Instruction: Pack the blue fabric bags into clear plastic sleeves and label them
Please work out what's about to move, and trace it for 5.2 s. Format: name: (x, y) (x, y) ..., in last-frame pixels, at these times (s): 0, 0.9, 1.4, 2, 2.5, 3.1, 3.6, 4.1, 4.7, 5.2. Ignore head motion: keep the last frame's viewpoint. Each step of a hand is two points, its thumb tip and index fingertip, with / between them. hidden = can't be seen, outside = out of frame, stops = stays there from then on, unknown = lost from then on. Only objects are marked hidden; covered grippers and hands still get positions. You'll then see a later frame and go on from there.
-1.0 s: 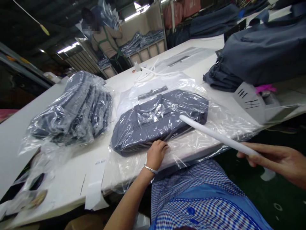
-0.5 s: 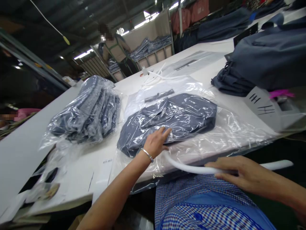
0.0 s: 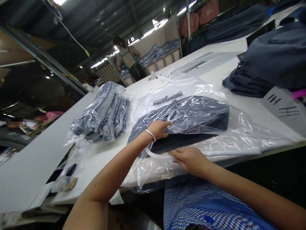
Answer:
blue fabric bag in clear plastic sleeve: (179, 123) (177, 121) (176, 124) (175, 122) (170, 127) (170, 127) (171, 125) stops
white foam strip: (198, 154) (165, 141) hidden hidden hidden hidden hidden hidden hidden hidden
left hand: (167, 134)/(171, 124) (168, 133)/(170, 125) (167, 134)/(169, 125) (167, 135)/(170, 128) (170, 148)/(175, 139) (170, 157)/(177, 141) (170, 146)/(169, 135) (159, 154)/(158, 142) (158, 156)/(156, 143) (157, 155)/(156, 144)
right hand: (174, 161)/(170, 155) (174, 139)/(170, 135) (166, 147)/(164, 146) (168, 140)/(164, 137) (181, 156)/(175, 155) (209, 149)/(199, 146) (182, 129)/(180, 120) (201, 143)/(194, 127) (218, 173)/(207, 160) (212, 156)/(204, 156)

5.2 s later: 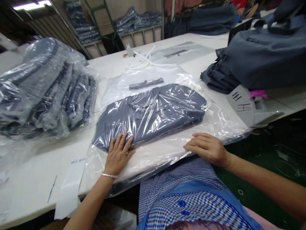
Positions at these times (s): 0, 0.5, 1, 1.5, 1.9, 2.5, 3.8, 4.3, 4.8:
blue fabric bag in clear plastic sleeve: (151, 115) (154, 114) (161, 114) (164, 113) (167, 113) (166, 113) (160, 113) (166, 113) (168, 113)
left hand: (133, 150)/(132, 137) (130, 150)/(132, 137) (118, 171)/(123, 160) (106, 137)/(109, 138) (110, 136)/(108, 141) (86, 146)/(87, 147) (91, 150)/(91, 153) (89, 147)/(88, 149) (97, 137)/(98, 142)
right hand: (192, 148)/(185, 148) (164, 116)/(163, 117) (164, 116)/(164, 117) stops

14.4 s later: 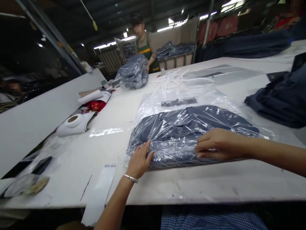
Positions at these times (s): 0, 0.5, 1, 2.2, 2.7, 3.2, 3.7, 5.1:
blue fabric bag in clear plastic sleeve: (191, 135) (191, 135) (191, 135) (191, 136) (195, 129) (175, 137) (189, 136) (199, 149)
left hand: (152, 151)/(150, 140) (144, 152)/(145, 137) (143, 153)/(146, 138) (178, 156)/(179, 140) (176, 140)/(182, 127) (171, 127)/(159, 121) (188, 166)/(178, 152) (102, 194)/(81, 194)
right hand: (200, 155)/(201, 157) (156, 148)/(158, 146) (153, 146)/(155, 139) (206, 153)/(195, 151) (217, 148)/(204, 136) (228, 125)/(209, 122) (194, 74)/(191, 72) (193, 202)/(181, 187)

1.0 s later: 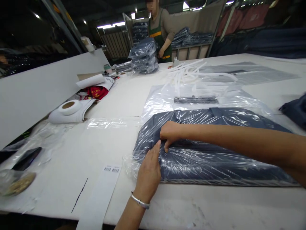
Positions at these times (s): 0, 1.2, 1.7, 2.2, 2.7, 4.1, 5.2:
blue fabric bag in clear plastic sleeve: (210, 148) (227, 150) (243, 144) (244, 166) (251, 160) (229, 164) (229, 164)
white label backing sheet: (100, 197) (100, 197) (100, 197) (100, 197) (100, 197) (101, 196) outside
left hand: (154, 160)/(160, 141) (204, 173)/(209, 152) (206, 153)/(213, 135) unknown
right hand: (165, 152)/(168, 141) (250, 177)/(227, 169) (305, 189)/(268, 160) outside/(256, 134) (297, 50)/(264, 51) outside outside

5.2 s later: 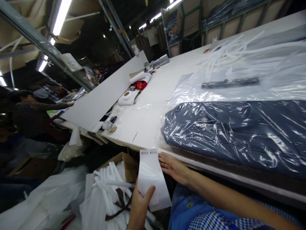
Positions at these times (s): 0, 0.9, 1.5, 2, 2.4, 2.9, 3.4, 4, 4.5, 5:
white label backing sheet: (153, 179) (161, 188) (168, 189) (169, 189) (165, 183) (145, 132) (149, 125) stops
small barcode label: (144, 153) (144, 153) (148, 154) (151, 154) (153, 155) (132, 152) (168, 145) (222, 133) (255, 131) (228, 119)
left hand: (152, 183)/(143, 173) (152, 160)/(141, 151) (167, 162)/(160, 146) (166, 161)/(161, 147) (160, 156)/(146, 146) (123, 152)/(113, 150) unknown
right hand: (161, 153)/(160, 153) (166, 163)/(162, 158) (168, 162)/(164, 157) (168, 162)/(164, 157) (166, 158)/(163, 154) (146, 116)/(146, 114) (176, 135)/(174, 130) (236, 133)/(228, 134) (268, 132)/(262, 131) (235, 118)/(234, 115)

